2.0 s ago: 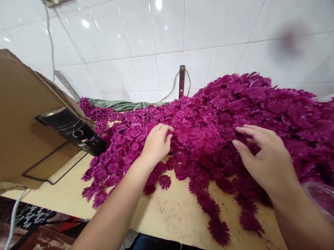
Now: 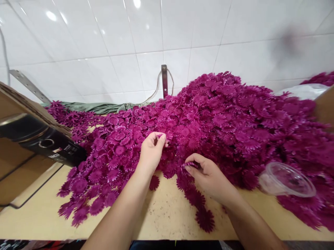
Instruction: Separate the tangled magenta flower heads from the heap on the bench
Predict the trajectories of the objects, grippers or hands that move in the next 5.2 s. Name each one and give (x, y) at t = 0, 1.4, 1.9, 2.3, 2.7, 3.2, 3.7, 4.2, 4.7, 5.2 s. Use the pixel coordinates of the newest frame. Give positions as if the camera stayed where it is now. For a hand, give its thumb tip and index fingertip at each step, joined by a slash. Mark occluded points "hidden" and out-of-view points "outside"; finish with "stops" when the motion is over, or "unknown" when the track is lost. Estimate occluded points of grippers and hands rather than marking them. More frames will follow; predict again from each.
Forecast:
small stack of magenta flower heads: (162, 140) (192, 156) (187, 157) (183, 159) (185, 165) (175, 158) (179, 159) (173, 159) (176, 157) (170, 162)
left hand: (168, 136)/(168, 138) (195, 163)/(194, 163) (191, 158)/(189, 157) (191, 161)/(188, 159) (184, 161)/(184, 170) (184, 156)/(176, 166) (186, 160)/(185, 165) (182, 157)/(176, 165) (183, 159)/(179, 164) (172, 151)/(172, 167)
right hand: (185, 165)/(184, 168) (193, 151)/(194, 161) (191, 160)/(187, 150) (191, 153)/(189, 159) (223, 120)/(223, 117) (177, 158)/(177, 155) (186, 148)/(184, 153) (182, 152)/(178, 147) (185, 140)/(183, 144) (171, 163)/(170, 162)

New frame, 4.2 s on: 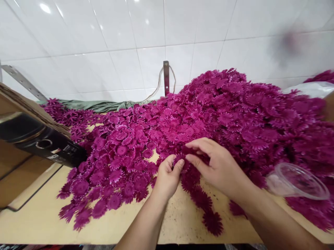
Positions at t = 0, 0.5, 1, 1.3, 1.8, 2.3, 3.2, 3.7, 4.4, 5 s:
left hand: (190, 159)/(182, 166) (191, 160)/(186, 166) (178, 152)/(178, 168) (189, 161)/(184, 170) (185, 156)/(177, 167) (192, 160)/(185, 162) (190, 161)/(185, 168) (182, 154)/(176, 167) (187, 160)/(182, 169) (174, 154)/(177, 170)
right hand: (189, 153)/(184, 147) (191, 140)/(189, 144) (177, 164)/(176, 163) (190, 137)/(190, 141) (178, 166)/(177, 153) (184, 144)/(181, 146) (193, 135)/(192, 137) (178, 161)/(176, 158) (201, 125)/(195, 127) (180, 164)/(183, 164)

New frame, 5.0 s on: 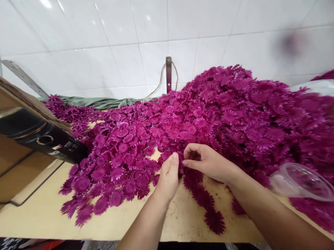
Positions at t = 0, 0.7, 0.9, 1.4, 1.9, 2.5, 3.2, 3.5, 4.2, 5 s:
small stack of magenta flower heads: (180, 161) (181, 152) (181, 152) (181, 155) (181, 152) (184, 157) (178, 154) (182, 153) (182, 156) (180, 156)
left hand: (177, 152)/(180, 168) (181, 156)/(179, 166) (183, 156)/(183, 164) (182, 160)/(185, 152) (183, 152)/(187, 157) (187, 159)/(187, 169) (184, 156)/(178, 167) (187, 158)/(184, 169) (186, 156)/(185, 159) (191, 160)/(187, 162)
right hand: (182, 162)/(186, 162) (192, 133)/(194, 138) (196, 133)/(197, 133) (195, 128)/(200, 137) unknown

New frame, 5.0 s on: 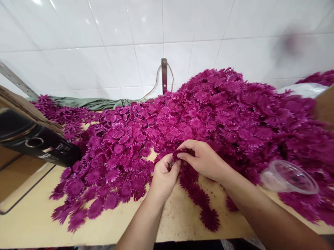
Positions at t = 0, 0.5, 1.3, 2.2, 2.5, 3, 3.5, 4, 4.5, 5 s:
small stack of magenta flower heads: (176, 156) (175, 152) (177, 155) (179, 155) (182, 152) (183, 161) (173, 151) (179, 149) (179, 151) (172, 150)
left hand: (187, 159)/(183, 162) (176, 149)/(175, 161) (180, 156)/(176, 168) (180, 158)/(174, 169) (182, 155)/(176, 168) (179, 161)/(184, 160) (172, 153)/(175, 149) (178, 152)/(177, 147) (180, 154)/(178, 148) (172, 151)/(174, 148)
right hand: (179, 154)/(176, 156) (176, 138)/(173, 146) (177, 154)/(176, 155) (186, 145)/(195, 155) (184, 131)/(200, 145) (191, 132)/(199, 132) (197, 136)/(200, 144) (196, 122)/(197, 116) (182, 148)/(184, 151) (188, 141)/(192, 145)

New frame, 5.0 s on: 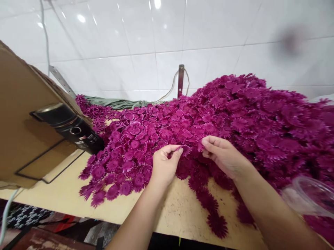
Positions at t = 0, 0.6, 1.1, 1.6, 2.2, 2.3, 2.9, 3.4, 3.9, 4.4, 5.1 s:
small stack of magenta flower heads: (183, 150) (186, 151) (193, 163) (182, 162) (185, 146) (186, 147) (186, 158) (185, 160) (186, 168) (185, 170) (185, 165)
left hand: (183, 151)/(185, 149) (187, 143)/(184, 157) (197, 160)/(194, 165) (185, 152)/(177, 164) (191, 145)/(188, 143) (190, 143)/(187, 144) (191, 155)/(185, 144) (188, 155)/(185, 153) (190, 166)/(185, 152) (189, 162)/(183, 159) (192, 166)/(190, 160)
right hand: (199, 142)/(203, 147) (186, 154)/(188, 155) (215, 128)/(217, 120) (190, 133)/(189, 135) (186, 147)/(188, 141) (184, 154)/(186, 146) (206, 131)/(208, 121) (192, 158)/(195, 161) (189, 170)/(185, 167) (186, 175)/(185, 174) (196, 161)/(196, 149)

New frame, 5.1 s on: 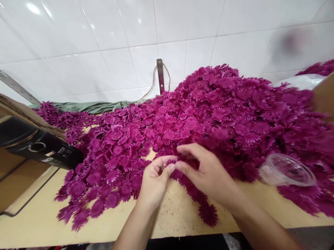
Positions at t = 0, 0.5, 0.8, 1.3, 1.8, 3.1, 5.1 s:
small stack of magenta flower heads: (171, 164) (174, 162) (171, 172) (174, 167) (170, 172) (172, 167) (151, 147)
left hand: (178, 164)/(175, 158) (178, 165)/(173, 153) (174, 167)/(170, 154) (179, 162)/(173, 155) (175, 162)/(170, 156) (179, 166)/(173, 156) (152, 147)/(154, 145)
right hand: (181, 158)/(180, 146) (182, 156)/(182, 160) (201, 136)/(207, 124) (177, 166)/(179, 171) (189, 152)/(189, 146) (177, 173)/(172, 165) unknown

